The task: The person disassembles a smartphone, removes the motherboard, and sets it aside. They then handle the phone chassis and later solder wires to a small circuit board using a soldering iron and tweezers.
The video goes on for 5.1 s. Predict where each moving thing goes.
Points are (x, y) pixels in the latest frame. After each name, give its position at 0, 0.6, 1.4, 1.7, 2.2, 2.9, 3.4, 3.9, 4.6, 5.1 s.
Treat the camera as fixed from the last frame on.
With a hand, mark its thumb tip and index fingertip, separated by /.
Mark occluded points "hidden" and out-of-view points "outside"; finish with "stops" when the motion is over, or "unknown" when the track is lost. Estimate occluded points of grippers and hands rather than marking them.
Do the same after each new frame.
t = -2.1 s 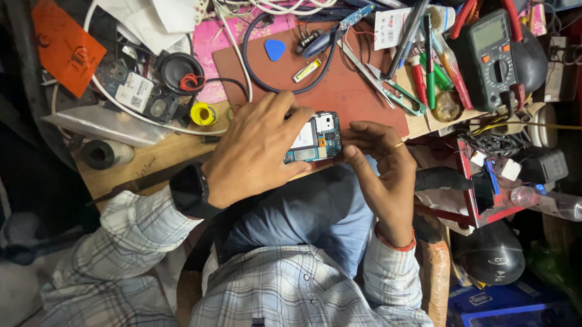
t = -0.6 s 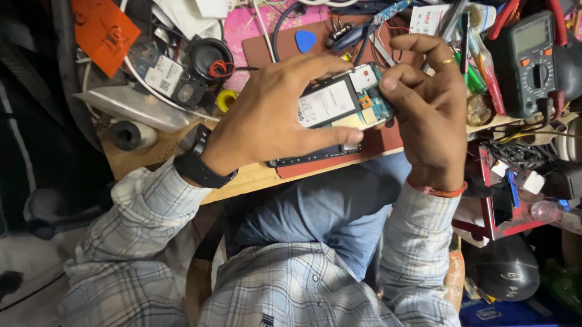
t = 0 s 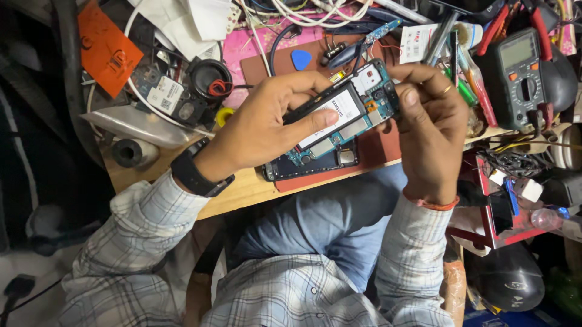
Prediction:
phone motherboard assembly with Samsung battery: (338, 114) (343, 107) (347, 101) (347, 103) (343, 76) (413, 84) (398, 110) (322, 108) (325, 88) (354, 91)
left hand: (335, 117)/(338, 110) (334, 115)/(335, 98) (334, 114)/(336, 100) (325, 99)/(341, 106) (290, 75)/(342, 76) (216, 75)/(351, 59) (302, 92)/(333, 52) (328, 118)/(337, 72) (338, 133)/(300, 49) (341, 147)/(332, 95)
right hand: (408, 93)/(396, 73) (376, 112)/(390, 80) (363, 109)/(374, 85) (368, 106)/(376, 81) (358, 124)/(369, 103) (410, 135)/(418, 113) (407, 151)/(415, 131) (348, 151)/(359, 132) (329, 151)/(346, 139) (315, 156)/(345, 140)

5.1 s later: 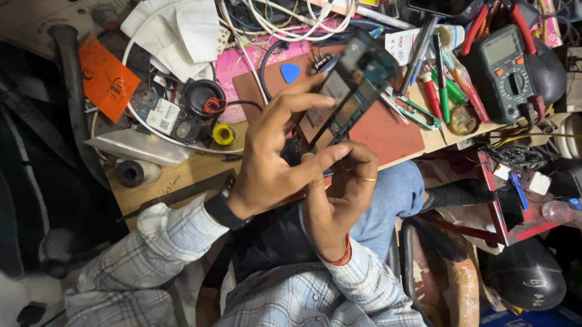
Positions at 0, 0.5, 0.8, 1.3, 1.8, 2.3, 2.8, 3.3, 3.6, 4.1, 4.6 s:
phone motherboard assembly with Samsung battery: (346, 98) (326, 96) (317, 95) (317, 99) (323, 92) (317, 90) (309, 82) (309, 90) (355, 187) (399, 200) (434, 120)
dark blue phone back housing: (296, 150) (296, 150) (296, 150) (296, 150) (296, 150) (296, 150) (296, 150) (296, 150) (296, 150) (296, 150) (304, 158)
left hand: (336, 153)/(323, 103) (285, 134)/(297, 122) (272, 126)/(318, 92) (268, 129)/(330, 96) (269, 120)/(336, 94) (268, 112)/(330, 86) (268, 105)/(326, 80) (284, 122)/(300, 97) (348, 230)/(343, 193) (341, 209)/(333, 155) (305, 195)/(304, 122)
right hand: (313, 163)/(341, 146) (322, 175)/(339, 164) (350, 165)/(357, 158) (371, 158)/(379, 157) (409, 157)/(424, 159) (438, 181)/(446, 177) (423, 179)/(449, 175) (423, 178)/(433, 171) (382, 229)/(378, 216) (400, 227)/(401, 216) (443, 150)/(443, 126)

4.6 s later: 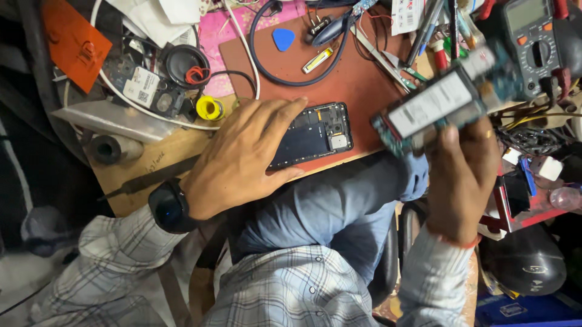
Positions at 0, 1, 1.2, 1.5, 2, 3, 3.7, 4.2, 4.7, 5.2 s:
phone motherboard assembly with Samsung battery: (443, 98) (342, 23) (335, 26) (329, 35) stops
dark blue phone back housing: (300, 138) (295, 132) (297, 130) (300, 132) (302, 135) (325, 122) (278, 94) (280, 89) (271, 79) (269, 81)
left hand: (301, 177)/(300, 98) (310, 196)/(302, 113) (310, 197)/(302, 114) (306, 191)/(303, 115) (311, 185)/(313, 114) (304, 175)/(296, 94) (283, 150)/(269, 66) (280, 141)/(268, 67) (278, 131)/(261, 60) (282, 130)/(263, 57)
right hand: (451, 131)/(452, 104) (371, 39)/(362, 23) (364, 37)/(364, 14) (379, 56)/(383, 34) (355, 122)/(360, 109) (400, 104)/(400, 94) (356, 85)/(361, 61) (383, 86)/(381, 78) (358, 138)/(349, 115) (363, 141)/(355, 126)

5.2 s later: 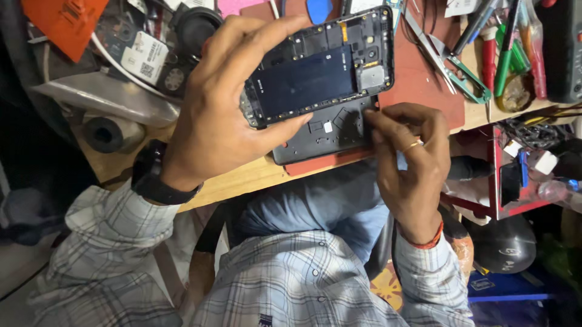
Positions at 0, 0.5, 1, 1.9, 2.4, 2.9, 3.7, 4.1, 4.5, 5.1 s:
dark blue phone back housing: (316, 69) (319, 72) (317, 76) (319, 75) (326, 78) (328, 76) (320, 77) (319, 79) (325, 94) (338, 116)
left hand: (300, 115)/(294, 32) (301, 119)/(294, 37) (296, 119)/(294, 38) (302, 121)/(294, 37) (306, 125)/(303, 42) (307, 122)/(300, 41) (307, 126)/(307, 37) (305, 126)/(304, 40) (307, 132)/(310, 49) (332, 141)/(385, 117)
right hand: (379, 130)/(375, 114) (383, 137)/(381, 119) (367, 152)/(365, 131) (377, 150)/(375, 132) (362, 155)/(356, 142) (310, 168)/(320, 145) (345, 167)/(358, 144) (336, 171)/(349, 148) (391, 133)/(412, 108) (393, 135)/(395, 112)

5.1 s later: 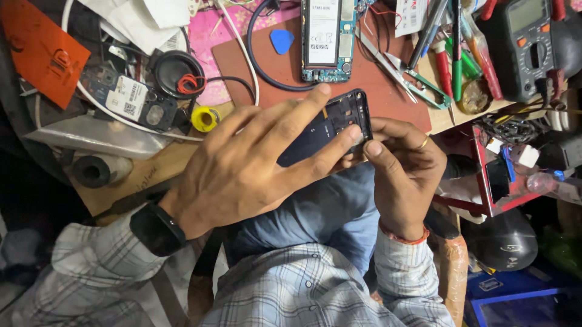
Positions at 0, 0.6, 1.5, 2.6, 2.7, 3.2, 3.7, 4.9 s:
dark blue phone back housing: (316, 132) (321, 128) (313, 127) (303, 123) (304, 121) (298, 115) (287, 118) (293, 124)
left hand: (311, 156)/(354, 130) (321, 146)/(349, 128) (313, 159)/(341, 131) (281, 106)/(327, 91) (277, 108)/(324, 92) (267, 110)/(319, 85) (245, 128)/(282, 86) (253, 139)/(299, 92)
right hand: (371, 144)/(371, 123) (371, 138)/(369, 122) (369, 139)/(366, 117) (373, 128)/(381, 117) (376, 126)/(382, 123) (403, 133)/(420, 119) (337, 148)/(342, 137) (331, 156)/(333, 137)

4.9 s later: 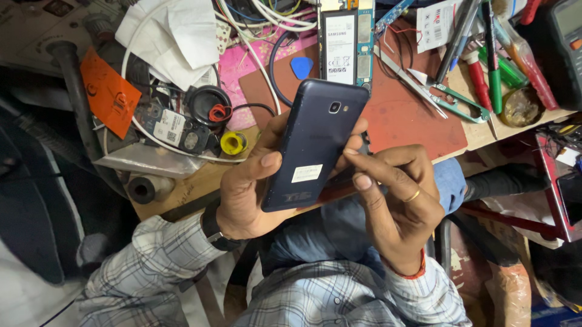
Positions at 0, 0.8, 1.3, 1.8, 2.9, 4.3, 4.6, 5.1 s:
dark blue phone back housing: (315, 144) (314, 145) (317, 140) (316, 138) (313, 134) (446, 123) (418, 152) (344, 161)
left hand: (275, 160)/(322, 112) (275, 155)/(325, 104) (279, 147)/(328, 102) (278, 146)/(322, 101) (275, 142)/(314, 100) (336, 141)/(335, 100) (317, 183)/(310, 129) (326, 207)/(328, 129)
right hand: (358, 173)/(358, 154) (344, 184)/(345, 165) (343, 183)/(347, 154) (335, 188)/(344, 153) (329, 192)/(339, 150) (441, 165)/(512, 123) (409, 185)/(508, 134) (344, 193)/(407, 142)

